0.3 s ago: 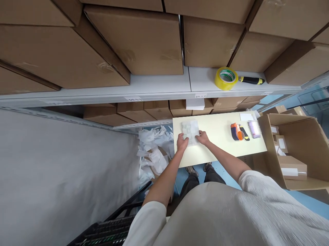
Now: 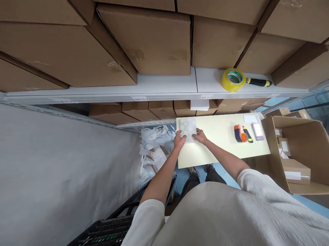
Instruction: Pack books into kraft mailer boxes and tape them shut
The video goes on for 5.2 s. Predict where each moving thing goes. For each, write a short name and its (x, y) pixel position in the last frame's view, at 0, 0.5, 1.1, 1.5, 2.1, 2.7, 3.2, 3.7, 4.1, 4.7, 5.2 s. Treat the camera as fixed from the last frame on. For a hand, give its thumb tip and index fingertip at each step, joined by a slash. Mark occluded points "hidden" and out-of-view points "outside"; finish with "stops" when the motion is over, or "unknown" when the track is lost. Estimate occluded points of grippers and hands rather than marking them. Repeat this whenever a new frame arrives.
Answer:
plastic-wrapped pale book: (188, 129) (189, 133) (180, 160) stops
left hand: (126, 137)/(122, 132) (125, 138)/(123, 132) (128, 143)/(127, 137) (134, 159)/(131, 153) (127, 212)/(120, 206) outside outside outside outside outside outside
right hand: (133, 136)/(133, 133) (134, 137)/(134, 132) (140, 141)/(138, 137) (143, 152)/(139, 149) (129, 197)/(125, 196) outside outside outside outside outside outside

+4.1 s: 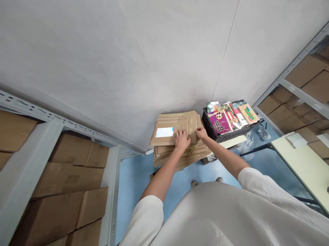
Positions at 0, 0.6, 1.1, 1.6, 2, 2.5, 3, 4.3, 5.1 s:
kraft mailer box with white label: (187, 126) (192, 128) (218, 138) (279, 167) outside outside outside outside outside
left hand: (129, 139)/(128, 134) (127, 135)/(126, 129) (129, 137)/(128, 132) (163, 128)/(161, 125) (197, 141)/(195, 138) unknown
right hand: (135, 133)/(135, 132) (141, 128)/(141, 127) (167, 127)/(167, 126) (213, 141)/(211, 139) (245, 168)/(243, 165) (262, 186)/(264, 187) (263, 173)/(264, 176) (273, 169)/(277, 169) (276, 168)/(274, 168)

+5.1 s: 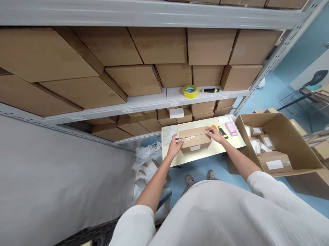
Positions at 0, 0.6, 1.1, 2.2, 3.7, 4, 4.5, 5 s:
kraft mailer box with white label: (194, 139) (192, 137) (191, 146) (191, 134) stops
orange and blue tape dispenser: (214, 128) (214, 128) (214, 128) (210, 129) (197, 126) (199, 127) (198, 128) (197, 125)
left hand: (123, 141)/(118, 135) (124, 138)/(121, 131) (123, 146)/(120, 138) (133, 147)/(133, 140) (133, 145)/(134, 139) (128, 137)/(129, 134) (132, 135)/(128, 133) (121, 136)/(116, 134)
right hand: (146, 134)/(146, 132) (146, 133)/(145, 130) (145, 138)/(143, 134) (153, 137)/(154, 136) (146, 139)/(144, 132) stops

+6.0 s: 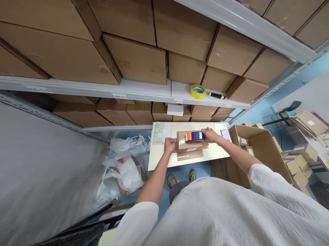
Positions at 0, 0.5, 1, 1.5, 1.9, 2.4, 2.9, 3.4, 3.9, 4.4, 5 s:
kraft mailer box with white label: (190, 143) (191, 146) (194, 150) (196, 151) (197, 151) (197, 149) (197, 148) (197, 149) (195, 148) (193, 150) (195, 144)
orange and blue tape dispenser: (195, 136) (197, 137) (197, 143) (211, 144) (215, 146) (209, 145) (207, 146) (207, 147) (205, 147) (211, 149) (211, 149)
left hand: (115, 144)/(112, 140) (117, 141)/(117, 137) (127, 149)/(126, 133) (126, 149)/(124, 134) (125, 150)/(123, 134) (124, 150)/(122, 134) (125, 150)/(122, 135) (125, 150)/(122, 134) (126, 151)/(122, 135) (128, 139)/(121, 133) (124, 130)/(119, 124)
right hand: (143, 141)/(142, 136) (144, 141)/(142, 136) (145, 141)/(140, 136) (158, 140)/(156, 137) (167, 142)/(163, 138) (159, 141)/(156, 137) (153, 142)/(151, 138) (152, 143)/(153, 142) (150, 146)/(150, 143) (137, 140)/(143, 132) (145, 132)/(146, 125)

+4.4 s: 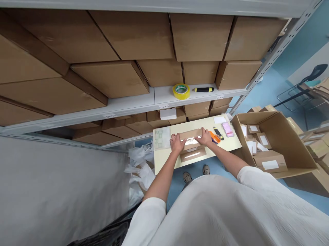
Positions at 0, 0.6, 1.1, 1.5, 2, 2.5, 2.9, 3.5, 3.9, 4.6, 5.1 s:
plastic-wrapped pale book: (162, 137) (162, 137) (162, 137) (162, 137) (162, 137) (162, 137) (162, 137) (162, 137) (162, 137) (162, 137) (149, 135)
kraft mailer box with white label: (191, 142) (190, 135) (189, 134) (190, 137) (188, 136) (188, 134) (189, 135) (188, 135) (185, 132) (186, 133) (186, 137)
left hand: (126, 140)/(119, 135) (117, 133)/(113, 127) (117, 144)/(116, 143) (120, 145)/(114, 139) (115, 135)/(109, 133) (112, 140)/(109, 140) (115, 137)/(117, 132) (121, 153)/(117, 137) (117, 146)/(113, 136) (102, 143)/(94, 142) (104, 143)/(97, 143)
right hand: (136, 138)/(141, 129) (140, 129)/(141, 121) (143, 139)/(144, 137) (142, 140)/(143, 137) (140, 130)/(141, 126) (145, 132)/(142, 134) (138, 131)/(134, 129) (139, 147)/(133, 129) stops

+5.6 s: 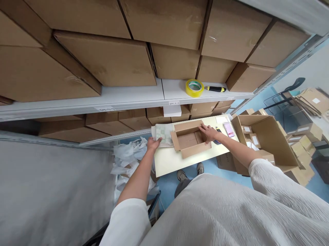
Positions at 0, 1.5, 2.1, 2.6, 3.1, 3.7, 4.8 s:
plastic-wrapped pale book: (164, 135) (198, 141) (199, 139) (199, 139) (199, 139) hidden hidden
orange and blue tape dispenser: (217, 141) (217, 141) (217, 141) (217, 141) (217, 141) (217, 141) (214, 133)
left hand: (102, 139)/(97, 138) (126, 138)/(128, 136) (108, 142)/(107, 138) (123, 154)/(118, 141) (122, 146)/(113, 137) (119, 144)/(118, 137) (119, 144)/(119, 138)
right hand: (144, 147)/(138, 128) (142, 146)/(139, 126) (148, 127)/(148, 127) (144, 134)/(141, 123) (142, 135)/(142, 127) (143, 135)/(141, 131) (158, 132)/(156, 132)

